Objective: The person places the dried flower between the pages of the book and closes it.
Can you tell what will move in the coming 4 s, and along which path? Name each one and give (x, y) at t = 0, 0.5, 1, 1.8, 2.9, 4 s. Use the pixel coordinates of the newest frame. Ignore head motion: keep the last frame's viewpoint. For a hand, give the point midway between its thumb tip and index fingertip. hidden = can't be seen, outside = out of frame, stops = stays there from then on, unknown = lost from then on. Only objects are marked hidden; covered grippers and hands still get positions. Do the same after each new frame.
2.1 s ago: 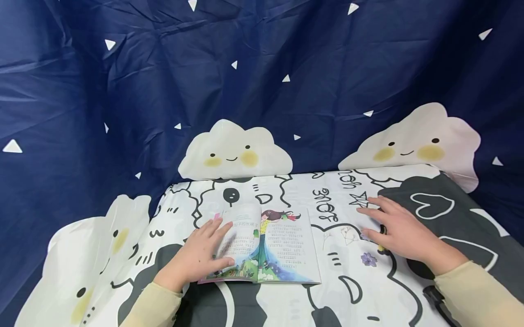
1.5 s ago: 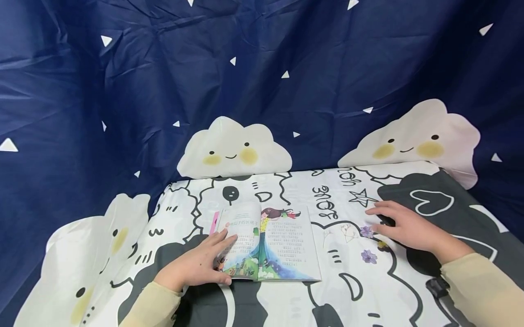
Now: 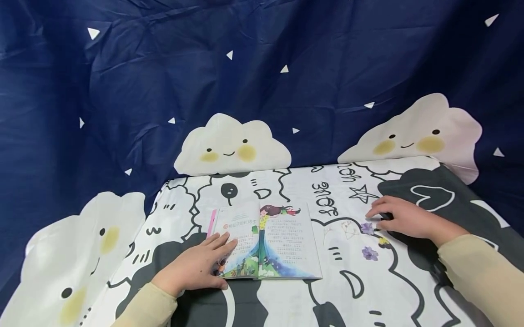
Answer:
purple dried flower: (367, 228) (367, 228) (367, 228) (368, 227) (353, 226) (329, 224)
right hand: (377, 222) (374, 226) (374, 227) (377, 225) (362, 221) (338, 220)

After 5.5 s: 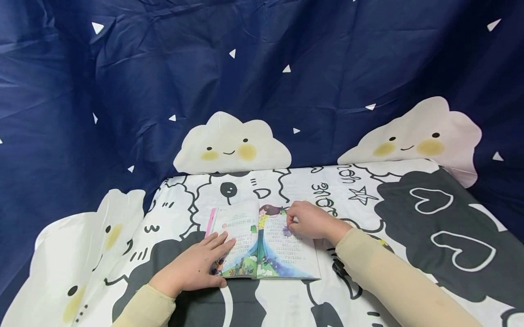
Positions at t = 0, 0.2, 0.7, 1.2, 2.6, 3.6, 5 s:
right hand: (296, 228) (296, 229) (298, 224) (311, 219) (321, 229) stops

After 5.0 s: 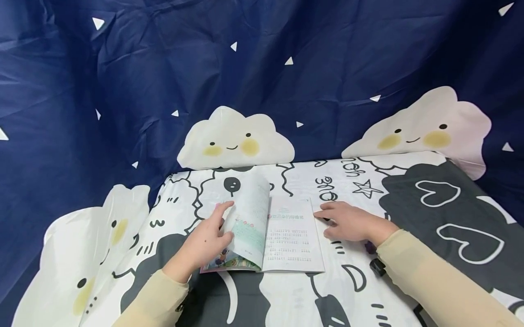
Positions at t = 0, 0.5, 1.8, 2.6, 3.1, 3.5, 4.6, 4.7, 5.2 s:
left hand: (239, 218) (230, 242) (231, 255) stops
right hand: (326, 222) (325, 223) (330, 217) (350, 211) (357, 212) stops

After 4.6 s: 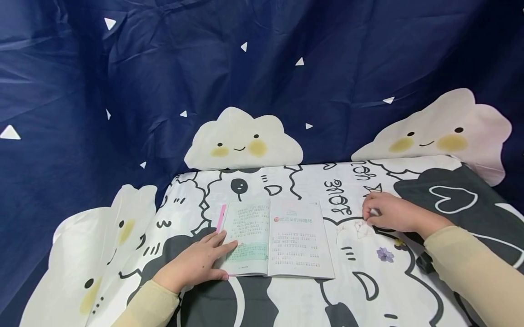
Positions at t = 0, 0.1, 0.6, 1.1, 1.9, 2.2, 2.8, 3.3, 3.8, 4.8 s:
pale pink dried flower sprig: (362, 228) (362, 228) (361, 228) (360, 224) (328, 223) (313, 230) (299, 234) stops
right hand: (373, 222) (373, 222) (370, 220) (370, 217) (338, 216) (323, 222) (310, 227) (312, 228) (311, 227) (326, 220)

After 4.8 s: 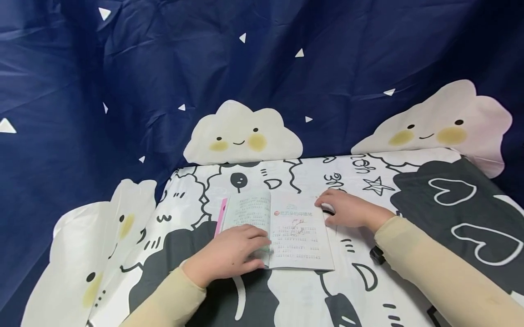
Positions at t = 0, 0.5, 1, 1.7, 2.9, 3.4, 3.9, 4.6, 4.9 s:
left hand: (274, 253) (302, 264) (301, 264) (298, 256) (287, 214) (257, 223) (243, 242) (241, 253) (244, 249)

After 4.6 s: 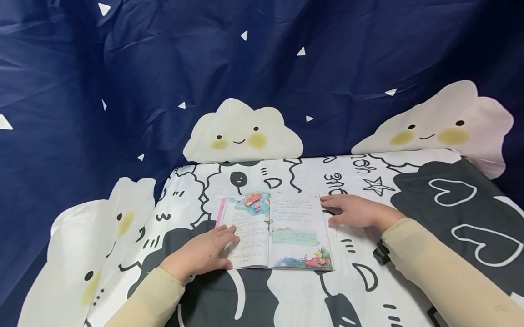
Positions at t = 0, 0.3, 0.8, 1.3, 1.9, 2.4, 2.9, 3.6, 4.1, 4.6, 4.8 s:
right hand: (330, 211) (331, 213) (330, 213) (335, 213) (349, 217) stops

